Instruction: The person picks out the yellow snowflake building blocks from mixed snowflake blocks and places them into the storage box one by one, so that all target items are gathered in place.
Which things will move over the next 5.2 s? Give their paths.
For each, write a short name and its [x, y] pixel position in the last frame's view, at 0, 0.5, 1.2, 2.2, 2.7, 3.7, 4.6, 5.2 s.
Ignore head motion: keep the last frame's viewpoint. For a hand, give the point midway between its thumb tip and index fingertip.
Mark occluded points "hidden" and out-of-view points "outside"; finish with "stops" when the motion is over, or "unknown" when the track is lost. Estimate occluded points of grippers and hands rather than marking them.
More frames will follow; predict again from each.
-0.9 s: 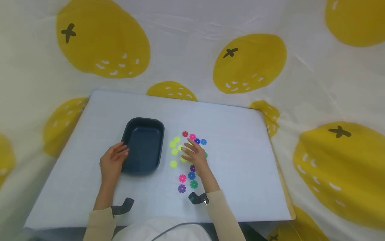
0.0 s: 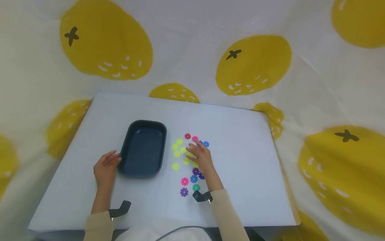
yellow snowflake block: [179, 142] [179, 142] [179, 142] [181, 143] [184, 142] [182, 126] [151, 119] [143, 130]
right hand: [191, 144] [185, 141] [179, 143] [179, 143] [182, 141] [182, 124] [151, 118] [141, 129]

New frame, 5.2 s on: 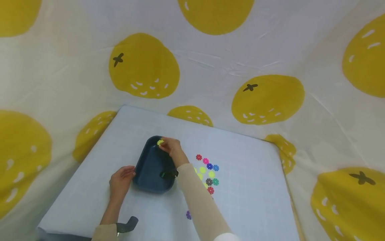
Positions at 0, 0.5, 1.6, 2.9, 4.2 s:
right hand: [159, 142] [157, 147] [159, 149] [160, 139] [198, 147]

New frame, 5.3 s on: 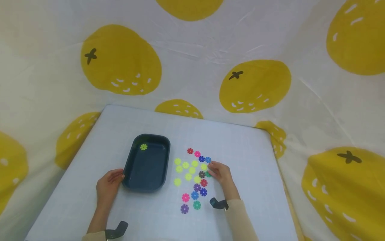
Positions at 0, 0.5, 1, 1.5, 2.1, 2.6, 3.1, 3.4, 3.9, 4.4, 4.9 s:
yellow snowflake block: [204, 167] [204, 167] [204, 166] [204, 166] [206, 166] [206, 164] [207, 156] [206, 148] [197, 131] [182, 124] [160, 129]
right hand: [211, 164] [208, 165] [204, 167] [204, 167] [206, 167] [207, 163] [207, 155] [207, 147] [199, 130] [182, 121] [160, 127]

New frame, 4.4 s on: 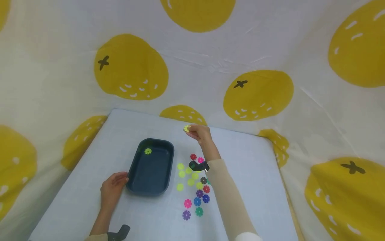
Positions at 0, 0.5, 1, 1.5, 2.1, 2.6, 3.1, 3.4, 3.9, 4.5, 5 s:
yellow snowflake block: [187, 129] [166, 133] [153, 143] [148, 155] [148, 157] [147, 158] stops
right hand: [187, 126] [165, 131] [152, 141] [148, 153] [149, 155] [153, 155] [153, 155] [153, 155] [156, 153] [165, 141] [183, 143]

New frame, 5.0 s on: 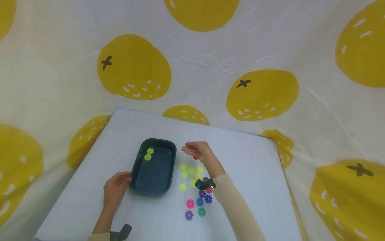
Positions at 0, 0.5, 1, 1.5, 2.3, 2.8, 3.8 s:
right hand: [185, 143] [195, 156] [203, 162] [207, 167] [206, 169] [202, 170] [199, 170]

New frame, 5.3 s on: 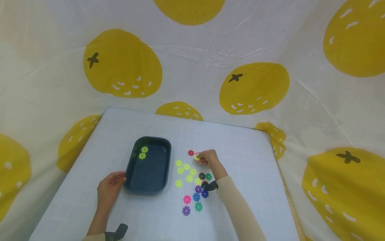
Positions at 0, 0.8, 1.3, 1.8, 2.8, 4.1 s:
yellow snowflake block: [197, 157] [195, 152] [189, 147] [184, 140] [172, 137] [149, 145]
right hand: [198, 156] [195, 150] [190, 145] [184, 138] [171, 134] [148, 144]

